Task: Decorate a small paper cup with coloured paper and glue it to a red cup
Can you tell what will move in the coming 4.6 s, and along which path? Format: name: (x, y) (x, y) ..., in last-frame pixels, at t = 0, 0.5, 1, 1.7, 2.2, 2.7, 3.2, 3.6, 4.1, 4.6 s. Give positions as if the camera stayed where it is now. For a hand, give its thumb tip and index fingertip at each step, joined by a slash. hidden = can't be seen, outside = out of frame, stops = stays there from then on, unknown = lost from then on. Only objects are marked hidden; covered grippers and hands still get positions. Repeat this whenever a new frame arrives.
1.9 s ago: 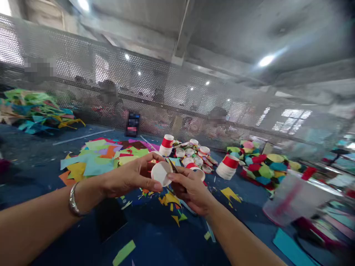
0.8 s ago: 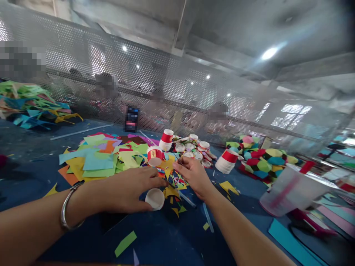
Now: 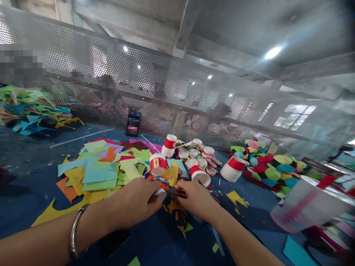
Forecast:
small white paper cup: (160, 194) (156, 202) stops
red and white paper cup with gold emblem: (158, 164) (158, 164) (160, 163) (160, 159) (169, 187) (212, 153) (242, 158) (240, 165) stops
left hand: (162, 195)/(155, 203) (150, 189)/(149, 197) (151, 176)/(155, 166) (157, 157)/(153, 158) (173, 187)/(169, 171) (158, 172)/(158, 171) (161, 179)/(162, 178) (162, 179)/(161, 177) (151, 168)/(153, 169) (149, 167)/(145, 172)
right hand: (176, 196)/(179, 196) (175, 193)/(182, 196) (178, 189)/(182, 188) (195, 170)/(196, 172) (176, 186)/(173, 175) (216, 158)/(220, 160) (245, 157)/(249, 160) (243, 159)/(247, 162) (228, 155)/(229, 158) (195, 187)/(198, 191)

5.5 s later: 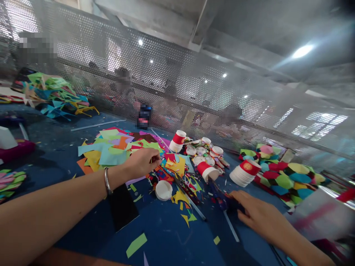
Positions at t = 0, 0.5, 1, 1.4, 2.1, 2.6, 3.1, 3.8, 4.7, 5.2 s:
small dark scissors: (183, 185) (182, 185) (183, 187) (191, 181) (190, 178) (191, 176) (191, 176) (191, 175) stops
left hand: (159, 161)/(157, 164) (157, 160)/(161, 160) (156, 159)/(160, 159) (160, 171)/(163, 171) (165, 169)/(164, 169) (160, 161)/(165, 164) (170, 175)/(172, 172) (175, 175)/(172, 178) (157, 141)/(155, 137) (146, 138)/(149, 138)
right hand: (242, 210)/(228, 197) (194, 195)/(193, 195) (189, 199)/(191, 199) (194, 185)/(198, 189) (194, 185)/(198, 188) (197, 183)/(199, 185) (196, 182)/(200, 186) (196, 181)/(200, 185) (198, 180)/(202, 184) (198, 179)/(202, 183)

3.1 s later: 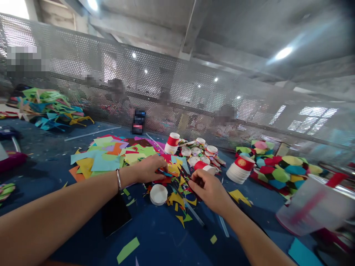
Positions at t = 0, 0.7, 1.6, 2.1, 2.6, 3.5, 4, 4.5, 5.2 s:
bright blue paper square: hidden hidden (157, 143) (154, 149) (151, 154) stops
small lilac paper piece: (128, 183) (128, 183) (128, 183) (128, 183) (128, 183) (128, 183) (128, 183) (129, 177) (151, 156)
left hand: (165, 177)/(167, 173) (170, 176)/(167, 179) (150, 144)/(148, 141) (139, 142)/(142, 141) (139, 167)/(141, 155) (133, 164)/(134, 157) (126, 186)/(126, 181) (124, 176)/(126, 176) (153, 158)/(155, 151)

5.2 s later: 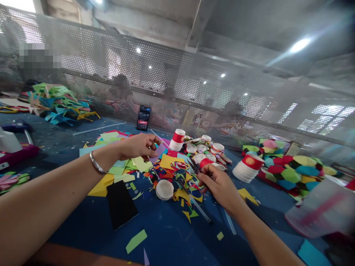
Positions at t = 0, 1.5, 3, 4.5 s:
small dark scissors: (195, 169) (191, 173) (189, 175) (188, 176)
small lilac paper piece: (157, 151) (182, 170) (181, 173) (136, 187)
left hand: (160, 154)/(161, 147) (180, 177)/(188, 162) (180, 175)/(190, 161) unknown
right hand: (198, 173)/(203, 178) (192, 172)/(193, 182) (191, 173)/(193, 184) (189, 178)/(191, 181)

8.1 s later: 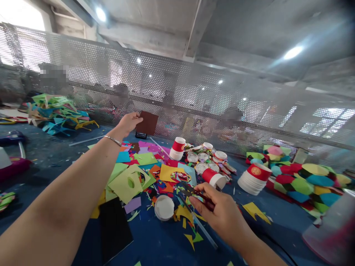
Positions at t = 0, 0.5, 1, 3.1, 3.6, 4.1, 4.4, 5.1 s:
small dark scissors: (195, 194) (195, 193) (195, 193) (210, 177) (205, 177) (204, 181) (203, 184) (206, 181)
brown paper square: (146, 123) (149, 125) (151, 127) hidden (115, 153) hidden hidden hidden
right hand: (190, 198)/(193, 195) (191, 197)/(193, 194) (191, 198)/(193, 195) (207, 179)/(207, 182) (203, 180)/(203, 184) (202, 182)/(201, 184) (198, 183)/(199, 184) (203, 183)/(203, 184)

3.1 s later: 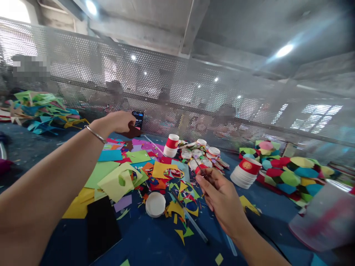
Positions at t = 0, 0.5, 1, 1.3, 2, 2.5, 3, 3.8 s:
small dark scissors: (201, 171) (196, 172) (195, 176) (194, 179) (198, 175) (195, 177) (197, 179) (197, 173)
brown paper square: hidden (103, 150) hidden hidden hidden (92, 155) stops
dark purple paper square: hidden hidden hidden hidden (125, 141) (134, 132) (131, 123) (175, 178)
right hand: (198, 174)/(199, 177) (194, 175)/(195, 179) (193, 177)/(192, 179) (189, 178)/(191, 180) (194, 178)/(194, 179) (191, 179)/(192, 180) (191, 180)/(193, 181) (191, 177)/(196, 184)

